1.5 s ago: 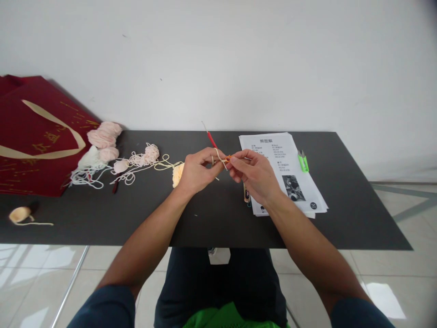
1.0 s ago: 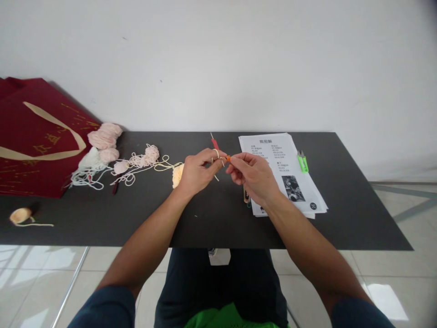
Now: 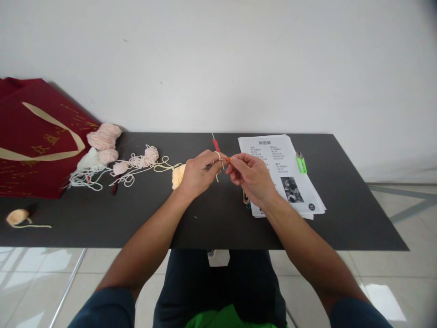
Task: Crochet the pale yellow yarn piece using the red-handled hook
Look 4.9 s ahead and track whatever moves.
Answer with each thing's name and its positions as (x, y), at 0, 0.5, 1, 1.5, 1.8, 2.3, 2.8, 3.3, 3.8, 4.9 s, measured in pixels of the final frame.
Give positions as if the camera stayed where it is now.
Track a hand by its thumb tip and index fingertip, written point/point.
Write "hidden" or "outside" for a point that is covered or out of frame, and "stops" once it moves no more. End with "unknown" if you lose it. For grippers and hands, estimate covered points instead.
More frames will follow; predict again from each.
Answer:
red-handled crochet hook: (216, 146) (216, 146) (233, 152) (244, 158) (244, 159) (244, 159) (250, 158) (256, 158) (249, 158) (250, 157)
orange stitch marker: (227, 160) (228, 162) (230, 171) (224, 158) stops
left hand: (225, 161)/(228, 163) (230, 164)/(225, 158) (231, 176)/(228, 166) (223, 159)/(219, 151) (224, 160)/(217, 141) stops
right hand: (229, 156)/(232, 164) (227, 159)/(231, 169) (230, 158)/(227, 159) (233, 155)/(234, 153) (232, 157)/(234, 153) (232, 157)/(233, 155) (237, 155)/(237, 155) (239, 157)/(242, 156) (237, 154)/(237, 154) (236, 155)/(236, 155)

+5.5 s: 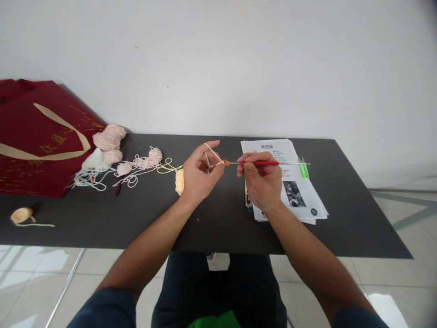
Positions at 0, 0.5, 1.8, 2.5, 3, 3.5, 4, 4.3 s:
red-handled crochet hook: (264, 163) (251, 165) (246, 159) (247, 160) (246, 159) (239, 148) (240, 155) (245, 156)
pale yellow crochet piece: (222, 163) (217, 160) (219, 163) (219, 163) (217, 163) (208, 153) (213, 155) (215, 156)
orange stitch marker: (227, 164) (221, 160) (223, 164) (223, 164) (222, 164) (213, 155) (218, 157) (220, 157)
printed pattern sheets: (283, 179) (283, 179) (279, 181) (273, 184) stops
left hand: (225, 164)/(219, 143) (221, 162)/(215, 144) (222, 160)/(216, 150) (223, 161)/(216, 150) (221, 158)/(214, 148) (210, 149)/(203, 139) (217, 155)/(208, 140) (217, 157)/(210, 141)
right hand: (244, 162)/(248, 162) (237, 162)/(235, 160) (258, 176)/(259, 170) (250, 176)/(253, 167) (248, 174)/(249, 164) (231, 141)/(223, 146) (233, 152)/(231, 152) (233, 153)/(234, 153)

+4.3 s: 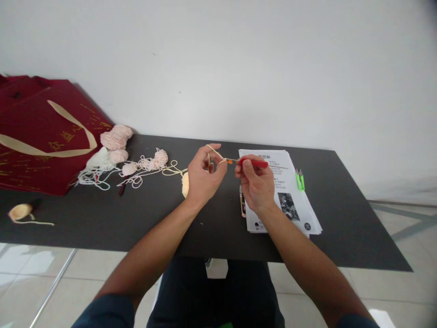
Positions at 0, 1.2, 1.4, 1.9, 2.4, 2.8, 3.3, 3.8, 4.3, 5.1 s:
red-handled crochet hook: (255, 163) (256, 164) (251, 162) (264, 164) (264, 166) (262, 172) (249, 185) (246, 180) (260, 166) (266, 164)
pale yellow crochet piece: (225, 161) (227, 164) (227, 164) (226, 165) (226, 165) (225, 164) (221, 159) (221, 157) (228, 166) (228, 170)
orange stitch marker: (229, 162) (232, 164) (232, 165) (231, 165) (230, 164) (229, 162) (226, 158) (225, 157) (231, 162) (233, 172)
left hand: (227, 162)/(220, 147) (230, 165)/(221, 144) (230, 166)/(222, 146) (228, 165)/(222, 148) (228, 164)/(220, 148) (227, 163)/(217, 151) (224, 160)/(213, 150) (224, 158)/(217, 145) (234, 166)/(224, 145) (229, 171)/(229, 148)
right hand: (244, 160)/(244, 160) (245, 161)/(246, 161) (245, 159)/(243, 161) (249, 163)/(252, 163) (249, 165)/(251, 165) (245, 168)/(245, 168) (233, 179)/(233, 172) (230, 175)/(232, 168) (243, 166)/(246, 164) (248, 164)/(252, 164)

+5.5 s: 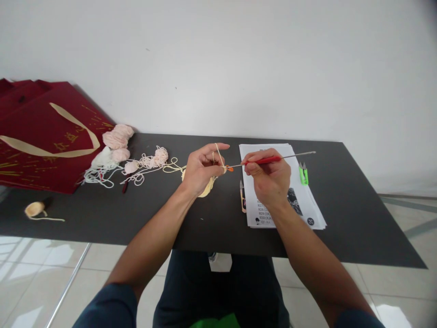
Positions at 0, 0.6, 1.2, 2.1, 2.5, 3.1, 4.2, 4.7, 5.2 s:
red-handled crochet hook: (264, 160) (252, 156) (251, 159) (241, 174) (251, 166) (246, 169) (253, 157) (260, 156) (262, 156)
pale yellow crochet piece: (225, 169) (223, 158) (225, 157) (221, 154) (225, 157) (221, 154) (226, 159) (224, 160) (224, 166)
orange stitch marker: (230, 169) (229, 160) (231, 159) (226, 157) (230, 160) (226, 154) (232, 162) (230, 161) (229, 168)
left hand: (228, 171)/(228, 148) (228, 159)/(225, 154) (229, 158)/(220, 134) (225, 153)/(211, 129) (228, 157)/(214, 130) (223, 152)/(210, 130) (230, 159)/(219, 137) (228, 160)/(218, 136) (227, 168)/(226, 144)
right hand: (245, 162)/(251, 161) (242, 154)/(242, 155) (239, 158)/(241, 156) (230, 171)/(230, 164) (237, 163)/(237, 158) (235, 168)/(234, 161) (242, 158)/(243, 155) (249, 156)/(251, 155) (250, 158)/(252, 158)

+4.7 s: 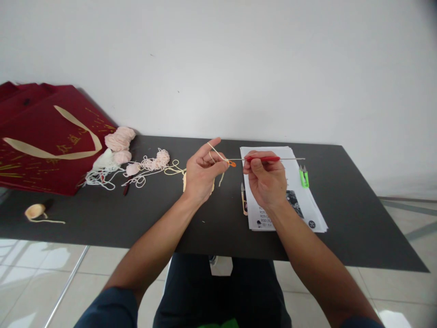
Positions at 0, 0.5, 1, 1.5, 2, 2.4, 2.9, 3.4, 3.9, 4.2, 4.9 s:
red-handled crochet hook: (263, 159) (265, 159) (264, 162) (256, 160) (249, 163) (251, 163) (259, 160) (266, 162) (264, 165) (263, 171) (243, 189)
pale yellow crochet piece: (227, 162) (226, 168) (223, 177) (227, 164) (228, 162) (227, 163) (227, 163) (227, 163) (226, 163) (224, 161) (220, 156)
orange stitch marker: (233, 164) (231, 171) (226, 181) (232, 168) (233, 164) (232, 164) (232, 164) (231, 163) (230, 161) (228, 159) (226, 156)
left hand: (230, 163)/(221, 139) (229, 170)/(229, 147) (224, 179)/(235, 162) (231, 166)/(228, 159) (231, 163)/(224, 139) (230, 165)/(227, 145) (230, 165)/(225, 144) (229, 164)/(223, 144) (228, 163)/(222, 144) (226, 161)/(219, 146) (223, 156)/(213, 146)
right hand: (251, 159)/(254, 158) (253, 161)/(255, 161) (253, 167)/(253, 165) (250, 157)/(247, 157) (242, 161)/(241, 158) (244, 159)/(242, 158) (248, 159)/(250, 160) (251, 161)/(255, 161) (250, 163)/(253, 163) (244, 168)/(246, 167) (231, 182)/(228, 176)

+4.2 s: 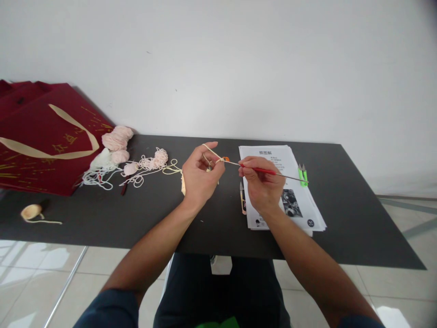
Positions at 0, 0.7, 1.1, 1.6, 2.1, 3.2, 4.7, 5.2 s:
red-handled crochet hook: (261, 170) (241, 189) (244, 183) (259, 161) (261, 163) (253, 159) (254, 162) (263, 163)
orange stitch marker: (226, 159) (224, 155) (227, 152) (232, 159) (230, 167) (231, 163) (231, 165) (227, 169)
left hand: (224, 161)/(217, 145) (221, 155)/(211, 145) (223, 156)/(217, 141) (231, 163)/(224, 143) (227, 165)/(224, 143) (228, 162)/(227, 156) (230, 164)/(226, 144) (227, 165)/(226, 145)
right hand: (242, 167)/(245, 167) (230, 182)/(226, 175) (229, 177)/(230, 170) (244, 161)/(247, 160) (245, 162)/(247, 162) (245, 156)/(245, 156) (244, 162)/(247, 158) (249, 163)/(253, 162)

